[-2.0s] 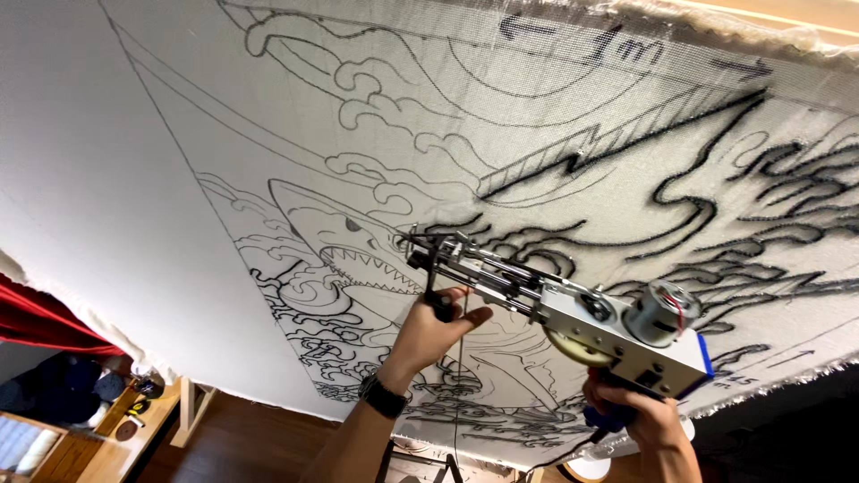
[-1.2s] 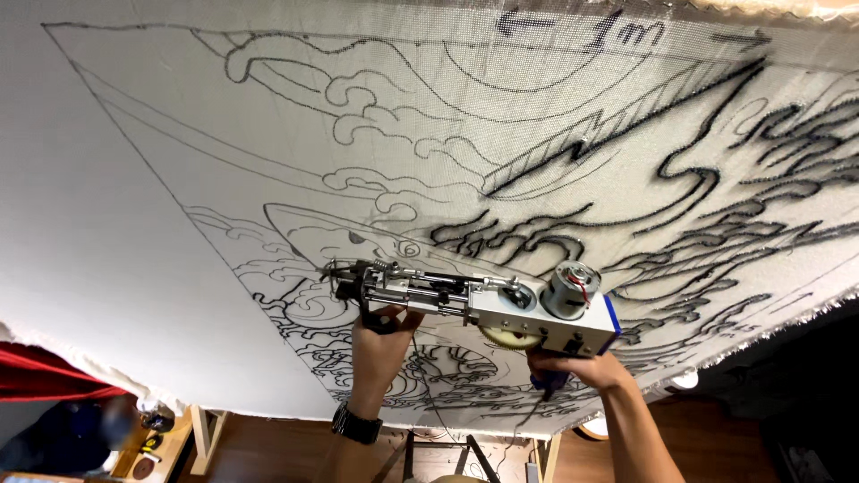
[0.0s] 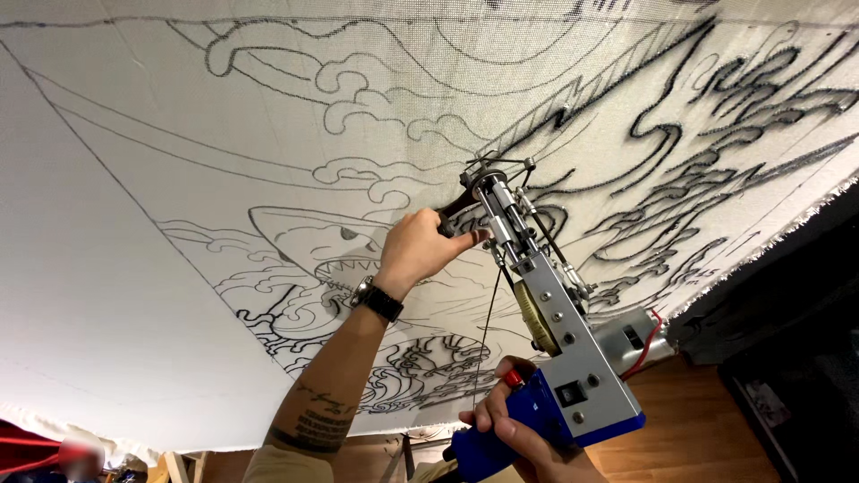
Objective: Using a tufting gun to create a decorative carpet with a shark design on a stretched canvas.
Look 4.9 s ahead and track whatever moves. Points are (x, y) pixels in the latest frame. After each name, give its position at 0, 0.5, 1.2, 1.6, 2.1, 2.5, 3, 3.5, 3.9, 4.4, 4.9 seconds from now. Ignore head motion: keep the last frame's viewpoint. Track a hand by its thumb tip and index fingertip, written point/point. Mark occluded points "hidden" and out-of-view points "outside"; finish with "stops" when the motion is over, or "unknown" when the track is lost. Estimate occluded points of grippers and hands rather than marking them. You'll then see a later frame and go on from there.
silver and blue tufting gun: (553, 315) (552, 315) (542, 312) (539, 297) (526, 277) (529, 266) (531, 261) (541, 258) (554, 256) (568, 252) (578, 248)
left hand: (491, 232)/(431, 241) (485, 235)/(429, 241) (480, 234)/(423, 237) (476, 224)/(422, 227) (456, 203)/(422, 218) (443, 197)/(420, 211) (443, 193)/(422, 208) (451, 189)/(431, 204) (462, 182)/(440, 197) (470, 177)/(449, 191) (480, 171)/(459, 183)
right hand: (497, 419)/(499, 370) (493, 414)/(496, 370) (475, 413)/(483, 370) (470, 388)/(477, 350) (468, 353)/(473, 326) (471, 340)/(476, 321) (476, 334)/(482, 317) (486, 330)/(492, 315) (499, 325)/(503, 311) (510, 321)/(512, 305) (522, 315)/(521, 298)

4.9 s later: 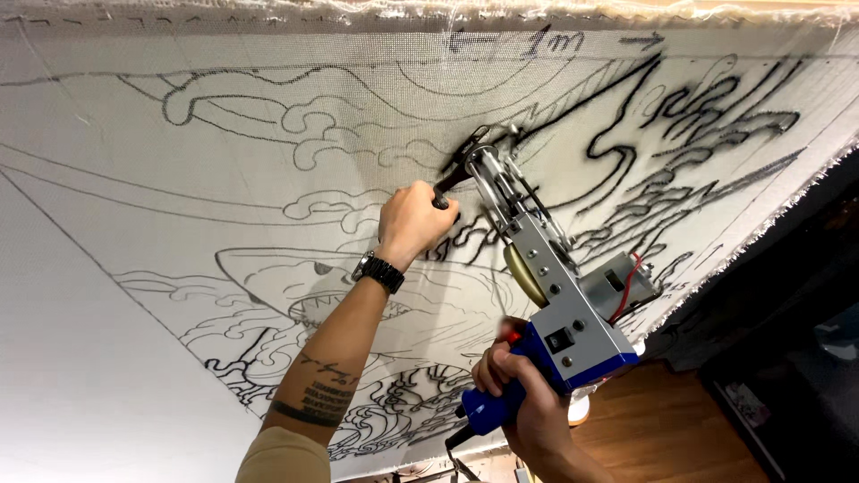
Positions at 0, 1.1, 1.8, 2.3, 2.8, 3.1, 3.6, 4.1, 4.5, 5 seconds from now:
silver and blue tufting gun: (550, 279) (573, 266) (607, 254) (622, 254) (650, 271) (682, 329) (722, 338) (755, 334) (778, 332) (762, 327)
left hand: (450, 204)/(430, 218) (468, 189)/(450, 207) (490, 175)/(469, 190) (499, 169)/(476, 183) (540, 188)/(499, 197) (589, 236)/(587, 240) (604, 266)/(607, 249) (552, 129)/(558, 102) (551, 175)/(555, 166) (550, 210)/(558, 189)
right hand: (500, 353)/(498, 335) (523, 342)/(521, 325) (545, 333)/(544, 314) (555, 324)/(556, 308) (593, 364)/(585, 335) (625, 350)/(619, 342) (694, 409)/(678, 387) (743, 395)/(712, 364) (761, 396)/(729, 364) (761, 404)/(721, 364)

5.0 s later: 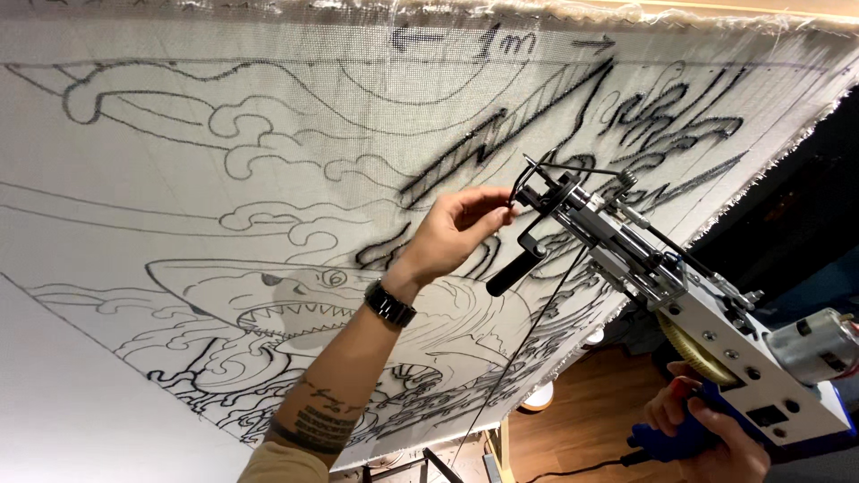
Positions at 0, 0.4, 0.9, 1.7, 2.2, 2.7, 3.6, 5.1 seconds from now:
silver and blue tufting gun: (705, 329) (712, 339) (700, 345) (696, 346) (653, 324) (624, 314) (615, 298) (567, 271)
left hand: (507, 217)/(515, 195) (494, 240)/(496, 218) (541, 202)/(554, 190) (517, 151)/(529, 150) (529, 268)/(515, 279) (514, 242)/(496, 258) (510, 233)/(492, 242) (485, 213)/(471, 222)
right hand: (703, 403)/(668, 365) (709, 412)/(675, 377) (699, 419)/(671, 385) (699, 427)/(673, 387) (641, 405)/(646, 389) (602, 406)/(613, 377) (590, 394)/(600, 370) (559, 364)/(570, 368)

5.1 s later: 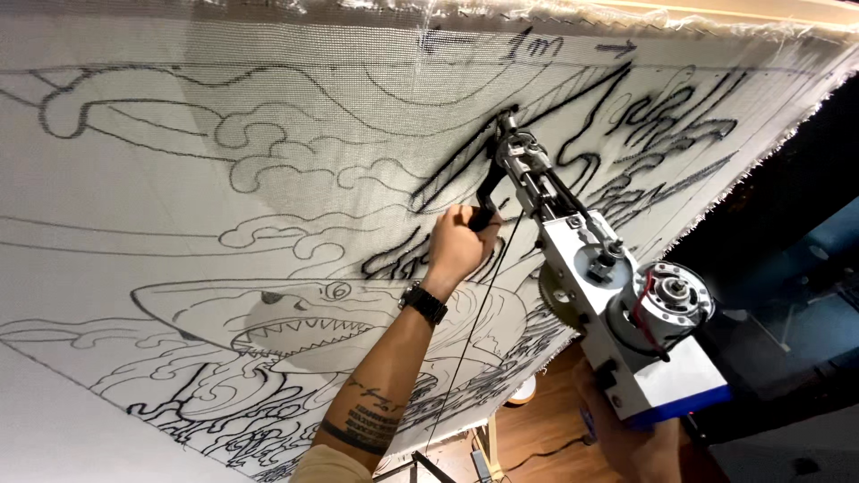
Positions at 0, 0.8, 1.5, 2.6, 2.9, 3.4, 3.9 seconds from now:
silver and blue tufting gun: (588, 275) (620, 268) (639, 251) (635, 326) (531, 304) (509, 318) (541, 315)
left hand: (501, 218)/(484, 227) (490, 214)/(480, 234) (493, 202)/(476, 221) (507, 273)/(509, 273) (437, 307)/(425, 316) (416, 320)/(405, 325) (445, 313)/(439, 307)
right hand: (585, 369)/(595, 372) (594, 361)/(593, 339) (604, 360)/(603, 330) outside/(688, 431) (781, 288)/(629, 253) (519, 165)/(516, 166) (530, 173)/(537, 159)

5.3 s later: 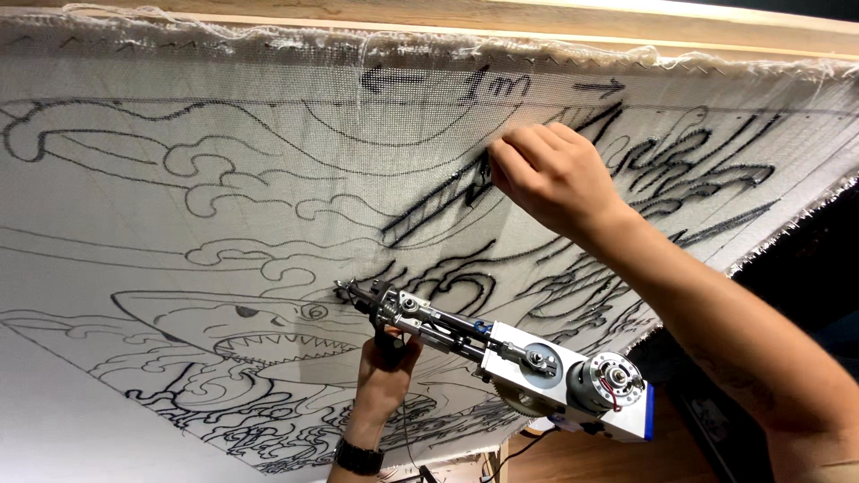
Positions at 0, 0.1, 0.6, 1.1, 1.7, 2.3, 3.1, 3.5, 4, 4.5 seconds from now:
silver and blue tufting gun: (526, 369) (529, 367) (527, 357) (532, 366) (532, 363) (539, 370) (537, 372) (538, 377) (536, 395) (537, 404)
left hand: (414, 352)/(402, 333) (419, 350)/(403, 330) (423, 335)/(415, 330) (413, 356)/(403, 327) (414, 347)/(403, 330) (399, 345)/(406, 323) (416, 370)/(407, 329) (406, 347)/(406, 330) (412, 387)/(402, 340) (408, 375)/(400, 344)
right hand: (494, 147)/(501, 154) (496, 143)/(505, 156) (501, 172)/(506, 158) (514, 173)/(513, 164) (500, 165)/(504, 155) (497, 161)/(501, 155) (483, 212)/(482, 201) (476, 218)/(483, 208) (476, 222)/(478, 221) (464, 220)/(466, 208)

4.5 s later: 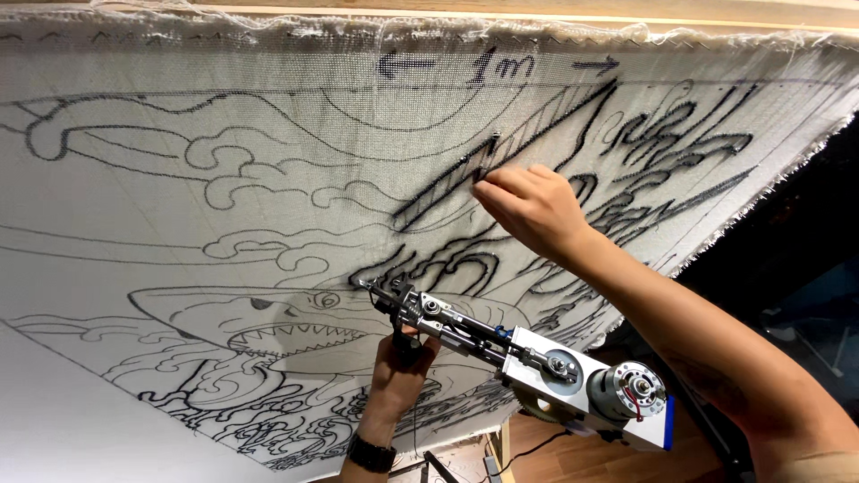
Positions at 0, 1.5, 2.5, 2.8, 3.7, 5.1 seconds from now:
silver and blue tufting gun: (548, 373) (531, 415) (589, 369) (605, 375) (616, 384) (614, 339)
left hand: (423, 355)/(412, 326) (389, 359)/(392, 355) (465, 323)/(474, 321) (479, 327)/(485, 327) (495, 299)/(451, 310) (466, 242)/(436, 267)
right hand: (475, 199)/(476, 189) (472, 193)/(478, 193) (589, 425)/(602, 437) (602, 437)/(607, 426) outside/(585, 435) (554, 458)/(547, 414)

